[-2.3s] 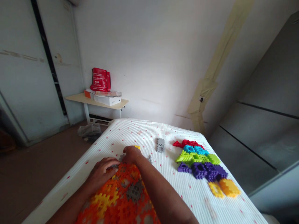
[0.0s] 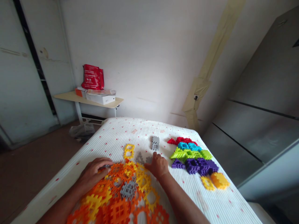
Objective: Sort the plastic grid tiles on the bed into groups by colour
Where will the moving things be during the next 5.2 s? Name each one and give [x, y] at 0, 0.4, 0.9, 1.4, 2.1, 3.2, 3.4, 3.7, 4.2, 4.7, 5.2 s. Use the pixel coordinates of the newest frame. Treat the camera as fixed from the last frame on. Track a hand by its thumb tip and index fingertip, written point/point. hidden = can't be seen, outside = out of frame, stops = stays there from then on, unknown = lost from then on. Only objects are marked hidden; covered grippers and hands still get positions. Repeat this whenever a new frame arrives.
grey solid square tile: [149, 160] [155, 142] [155, 139] stops
grey triangular tile: [140, 158] [140, 158] [140, 158] [140, 158] [140, 158] [141, 161] [143, 163] [150, 159] [153, 157] stops
right hand: [148, 164]/[154, 157] [155, 147]/[160, 143] [155, 140]/[160, 137] [154, 140]/[159, 137] [152, 141]/[158, 138] [146, 160]/[139, 160] [149, 159]/[143, 160] [156, 160]/[152, 158] [159, 160]/[157, 159] [157, 160]/[155, 157] [129, 208]/[131, 190]

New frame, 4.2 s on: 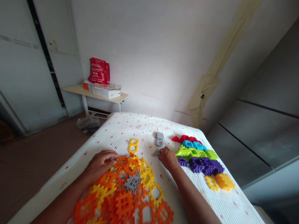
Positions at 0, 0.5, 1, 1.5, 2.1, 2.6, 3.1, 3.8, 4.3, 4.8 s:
grey square lattice tile: [133, 183] [133, 183] [131, 185] [129, 184] [158, 165] [157, 164] [159, 160] [160, 145] stops
right hand: [162, 156]/[161, 155] [161, 156]/[159, 153] [133, 199]/[135, 183] [137, 186]/[139, 184] [166, 165]/[164, 159] [162, 172]/[161, 167] [166, 166]/[164, 164] [163, 147]/[162, 146] [163, 148]/[163, 145] [167, 147]/[164, 143]

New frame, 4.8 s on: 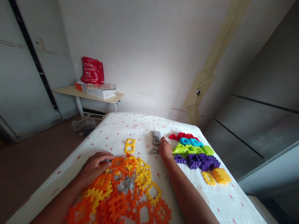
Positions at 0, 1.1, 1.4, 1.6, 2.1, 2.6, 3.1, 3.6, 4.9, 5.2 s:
grey triangular tile: hidden hidden [104, 160] [102, 160] [100, 160] [120, 165] [124, 169] [155, 150] stops
left hand: [111, 162]/[114, 159] [106, 162]/[112, 158] [102, 158]/[108, 155] [100, 160]/[104, 154] [98, 162]/[101, 155] [116, 168]/[119, 162] [121, 171]/[125, 166] [109, 159]/[111, 153] [102, 157]/[103, 153] [102, 157]/[104, 153]
right hand: [164, 145]/[161, 142] [131, 177]/[130, 158] [134, 170]/[133, 160] [135, 172]/[134, 163] [129, 178]/[127, 172] [131, 167]/[125, 163] [132, 172]/[127, 167] [160, 152]/[156, 148] [159, 153]/[156, 149] [159, 154]/[157, 151]

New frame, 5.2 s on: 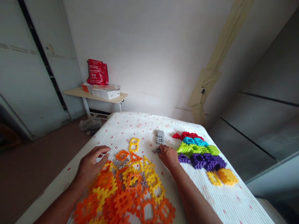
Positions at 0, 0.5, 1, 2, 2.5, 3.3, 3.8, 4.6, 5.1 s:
grey square lattice tile: [119, 164] [122, 162] [125, 159] [128, 161] [126, 163] [160, 138] stops
left hand: [108, 155]/[110, 151] [116, 167]/[121, 167] [117, 163]/[120, 165] [122, 161]/[124, 156] [122, 162]/[125, 159] [120, 157]/[121, 153] stops
right hand: [163, 153]/[161, 150] [158, 152]/[155, 148] [154, 153]/[152, 151] [135, 163]/[134, 157] [131, 174]/[128, 156] [165, 142]/[161, 134] [165, 142]/[162, 135] stops

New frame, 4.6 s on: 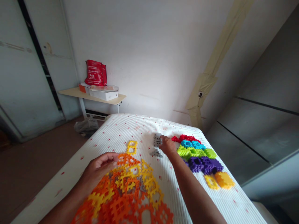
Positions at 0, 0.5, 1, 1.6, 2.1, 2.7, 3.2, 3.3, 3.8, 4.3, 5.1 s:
grey triangular tile: [142, 185] [142, 185] [142, 185] [141, 175] [140, 167] [154, 150] [136, 158] [132, 161] [127, 168] [158, 152] [156, 153]
left hand: [117, 161]/[117, 158] [117, 161]/[118, 158] [117, 163]/[119, 161] [116, 185]/[127, 171] [119, 168]/[125, 158] [118, 169]/[126, 161] [124, 169]/[125, 173] [124, 170]/[121, 178] [123, 169]/[118, 180] [122, 169]/[125, 168] [122, 170]/[125, 170]
right hand: [162, 145]/[160, 139] [163, 145]/[161, 138] [159, 148]/[156, 139] [137, 188]/[136, 176] [140, 174]/[137, 166] [157, 155]/[153, 148] [135, 163]/[138, 155] [132, 166]/[135, 158] [131, 169]/[127, 162] [161, 154]/[158, 149] [160, 155]/[157, 151]

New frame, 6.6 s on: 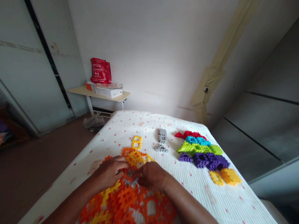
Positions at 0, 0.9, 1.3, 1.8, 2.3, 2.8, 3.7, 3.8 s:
grey square tile with round hole: [131, 180] [131, 176] [129, 180] [148, 166] [164, 139] [162, 138] stops
left hand: [121, 172]/[129, 172] [123, 170]/[128, 172] [123, 170]/[129, 170] [124, 168]/[131, 168] [125, 168]/[131, 168] [125, 168]/[130, 169] [112, 159]/[117, 160] [112, 161]/[116, 162]
right hand: [141, 181]/[133, 179] [137, 179]/[140, 174] [130, 185]/[138, 173] [153, 170]/[156, 163] [169, 142]/[171, 141] [166, 141]/[169, 140] [149, 149]/[149, 149] [144, 154]/[141, 153]

